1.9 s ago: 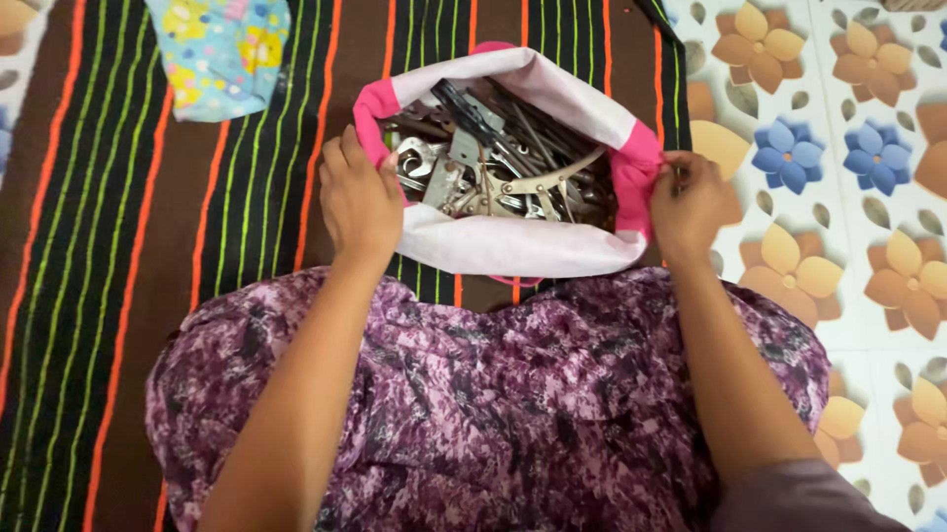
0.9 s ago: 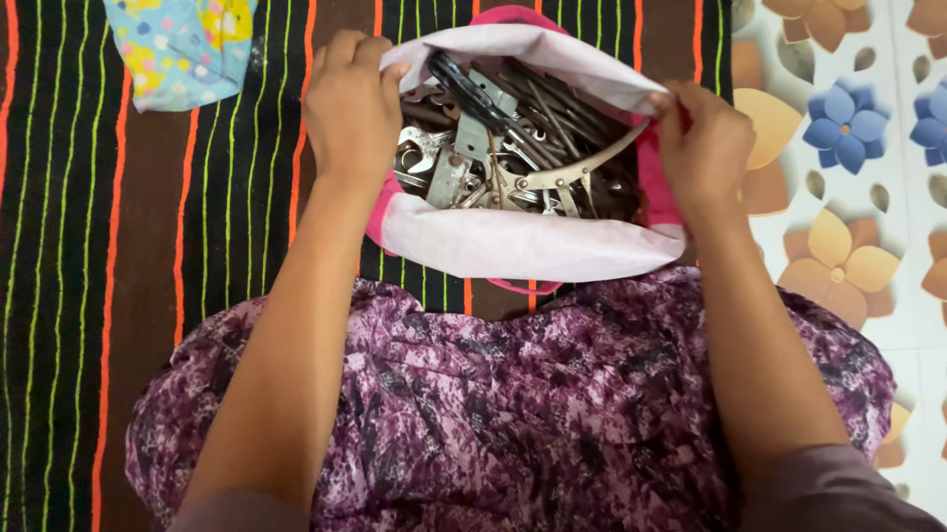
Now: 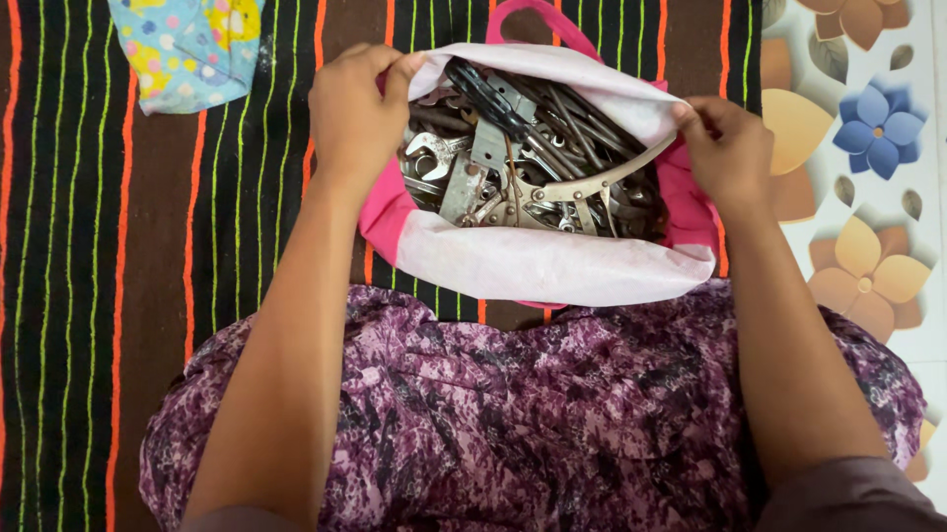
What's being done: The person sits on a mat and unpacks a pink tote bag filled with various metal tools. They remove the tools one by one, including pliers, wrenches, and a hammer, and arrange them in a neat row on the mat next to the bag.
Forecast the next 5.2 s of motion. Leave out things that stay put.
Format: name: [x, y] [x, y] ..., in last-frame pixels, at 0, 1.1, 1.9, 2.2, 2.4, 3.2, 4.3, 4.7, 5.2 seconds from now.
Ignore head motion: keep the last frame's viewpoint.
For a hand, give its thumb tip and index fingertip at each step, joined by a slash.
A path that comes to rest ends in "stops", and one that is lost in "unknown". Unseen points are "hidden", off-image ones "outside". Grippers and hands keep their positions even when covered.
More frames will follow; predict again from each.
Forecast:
pink and white tote bag: [536, 174] [532, 164] [522, 171] [536, 185] [527, 197] [533, 190] [526, 179] [523, 163] [413, 182]
left hand: [413, 56]/[402, 70] [446, 74]/[470, 36] [455, 153]/[443, 116] [431, 261]/[440, 214] [399, 261]/[423, 226] [409, 153]/[364, 145] [407, 144]/[395, 175] [374, 125]/[360, 166] [215, 159]/[238, 198]
right hand: [676, 104]/[684, 103] [663, 109]/[663, 110] [674, 127]/[677, 106] [626, 255]/[625, 217] [623, 318]/[604, 257] [656, 185]/[670, 176] [675, 153]/[684, 190] [677, 144]/[683, 183] [561, 152]/[563, 155]

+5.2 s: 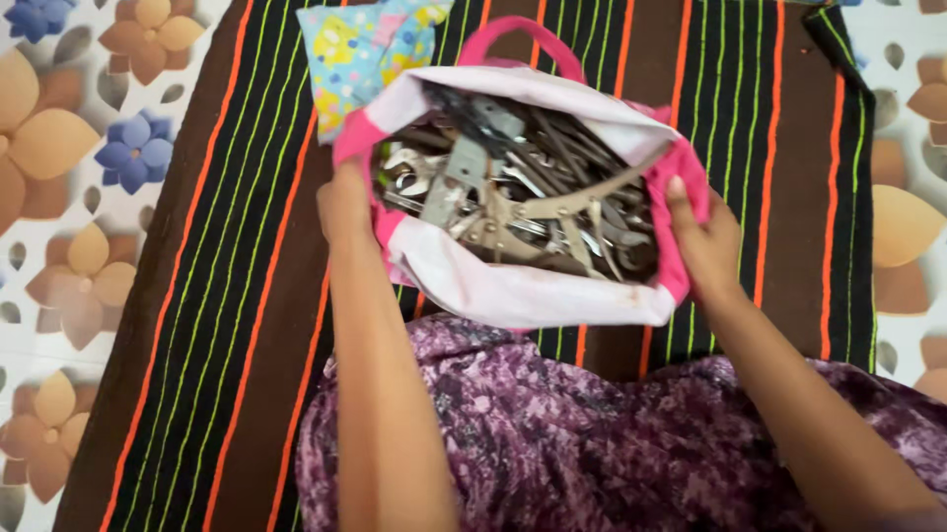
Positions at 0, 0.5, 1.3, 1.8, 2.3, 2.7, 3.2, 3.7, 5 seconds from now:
pink and white tote bag: [521, 192] [475, 175] [450, 172] stops
blue patterned cloth: [367, 52] [367, 52] [367, 52] [367, 52] [367, 52] [367, 52] [367, 52] [374, 15] [595, 292]
left hand: [353, 146]/[361, 184] [338, 123]/[328, 146] [576, 248]/[539, 213] [570, 309]/[565, 239] [529, 229]/[500, 164] [471, 140]/[435, 123] [454, 101]/[421, 67] [452, 73]/[427, 61] [579, 318]/[573, 293]
right hand: [676, 183]/[674, 188] [609, 181]/[607, 186] [713, 285]/[777, 237] [696, 338]/[741, 242] [691, 335]/[743, 237] [709, 229]/[729, 218] [500, 30]/[505, 5] [434, 45]/[433, 28] [670, 294]/[675, 273]

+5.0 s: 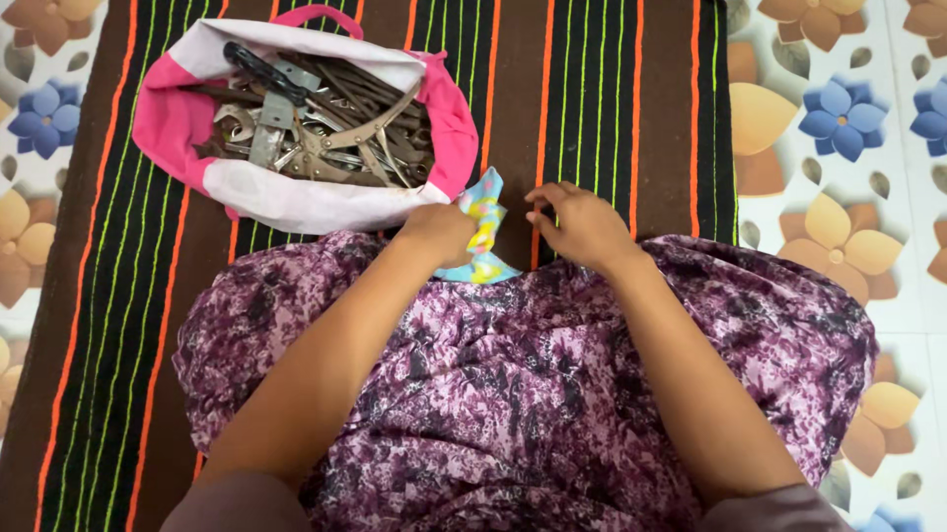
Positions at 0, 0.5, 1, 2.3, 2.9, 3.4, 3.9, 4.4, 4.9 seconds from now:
blue patterned cloth: [479, 233] [488, 245] [503, 228] stops
silver locking pliers: [343, 140] [343, 140] [343, 140] [362, 137] [399, 86] [523, 136] [525, 139] [559, 136] [669, 129]
left hand: [468, 261]/[460, 239] [503, 238]/[500, 226] [338, 160]/[294, 131] [359, 128]/[353, 120] [393, 77]/[374, 72] [513, 134]/[494, 113] [521, 146]/[525, 122] [565, 218]/[592, 186] [501, 117]/[475, 76]
right hand: [529, 216]/[532, 196] [530, 235]/[543, 191] [525, 246]/[552, 192] [545, 216]/[570, 173] [544, 177]/[545, 160] [560, 158]/[559, 142] [612, 127]/[564, 150] [594, 155]/[508, 159] [731, 201]/[620, 140]

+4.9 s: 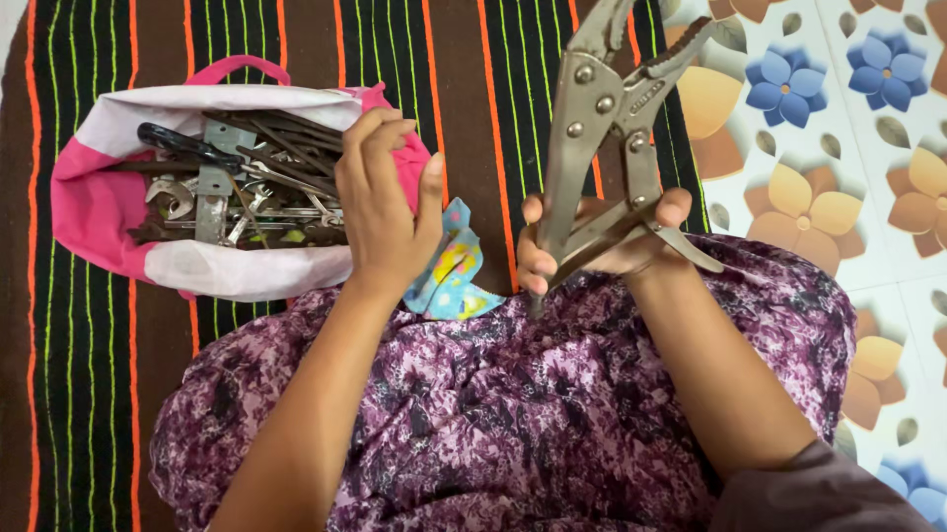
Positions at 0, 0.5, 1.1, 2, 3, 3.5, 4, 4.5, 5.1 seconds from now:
silver locking pliers: [610, 155] [548, 166] [519, 156] [549, 132] [635, 125] [590, 163] [565, 175] [566, 168] [578, 144]
left hand: [439, 156]/[405, 119] [495, 206]/[506, 185] [521, 251]/[501, 244] [459, 211]/[465, 181] [461, 163]/[444, 118] [350, 140]/[328, 135] [276, 136]/[258, 142] [268, 136]/[226, 134] [267, 138]/[223, 136]
right hand: [683, 213]/[563, 170] [533, 182]/[514, 184] [492, 205]/[556, 165] [574, 151]/[500, 145] [594, 138]/[601, 129] [576, 172]/[629, 159] [574, 182]/[604, 181] [593, 187]/[597, 205] [599, 172]/[615, 161]

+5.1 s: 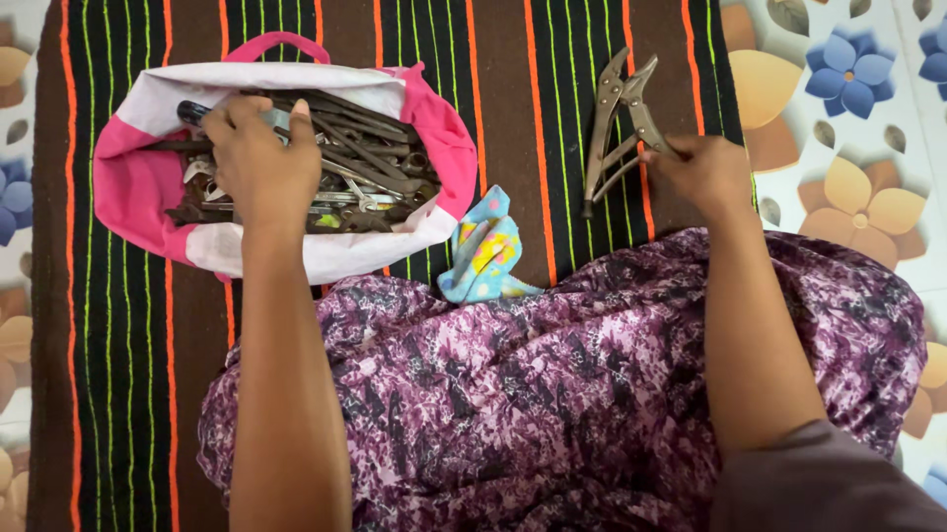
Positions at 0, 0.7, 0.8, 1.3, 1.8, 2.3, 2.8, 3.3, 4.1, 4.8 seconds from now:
black-handled screwdriver: [274, 136] [274, 136] [274, 136] [274, 136] [274, 136] [274, 136] [272, 149] [267, 164] [476, 172] [591, 140]
left hand: [301, 111]/[258, 108] [301, 142]/[269, 138] [295, 144]/[267, 139] [332, 172]/[336, 170] [364, 160]/[345, 201] [320, 143]/[309, 184] [309, 147]/[313, 161] [301, 156]/[304, 166] [451, 143]/[442, 124] [457, 159]/[442, 125]
right hand: [644, 157]/[662, 145] [666, 155]/[655, 146] [652, 163]/[643, 153] [558, 214]/[537, 208] [531, 230]/[514, 225] [533, 232]/[516, 227] [532, 228]/[517, 225] [538, 229]/[520, 226] [595, 162]/[519, 198] [563, 188]/[596, 134]

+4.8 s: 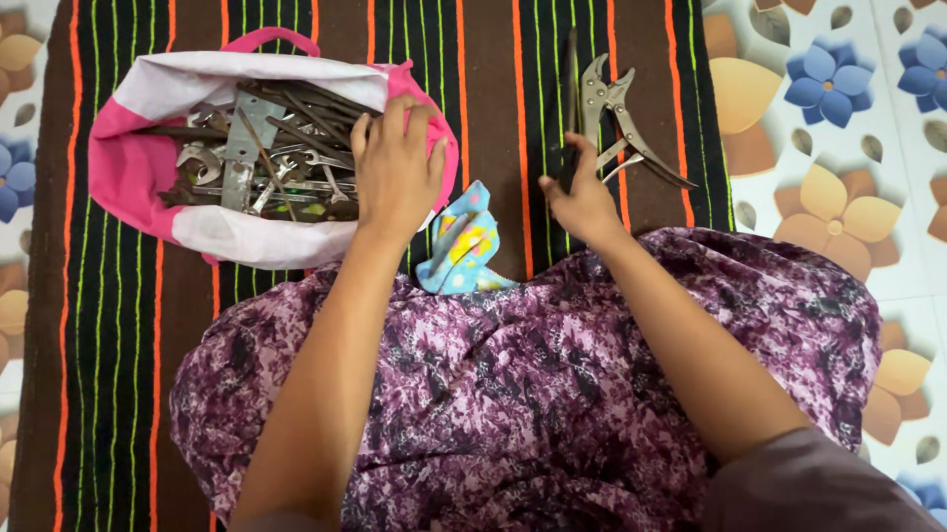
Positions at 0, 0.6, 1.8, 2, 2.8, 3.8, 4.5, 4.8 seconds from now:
black-handled screwdriver: [571, 136] [572, 139] [547, 150] stops
dark metal pincers: hidden hidden [345, 169] [356, 176] [363, 135] [489, 204] [576, 138] [579, 130]
left hand: [444, 146]/[430, 112] [403, 124]/[373, 94] [339, 177]/[339, 168] [344, 186]/[345, 174] [364, 160]/[344, 138] [489, 165]/[480, 178] [471, 169]/[466, 175] [457, 157]/[451, 161]
right hand: [545, 181]/[577, 131] [550, 212]/[562, 166] [526, 208]/[506, 209] [526, 203]/[509, 205] [531, 202]/[515, 202] [483, 197]/[462, 218] [568, 158]/[570, 167] [563, 192]/[605, 162]

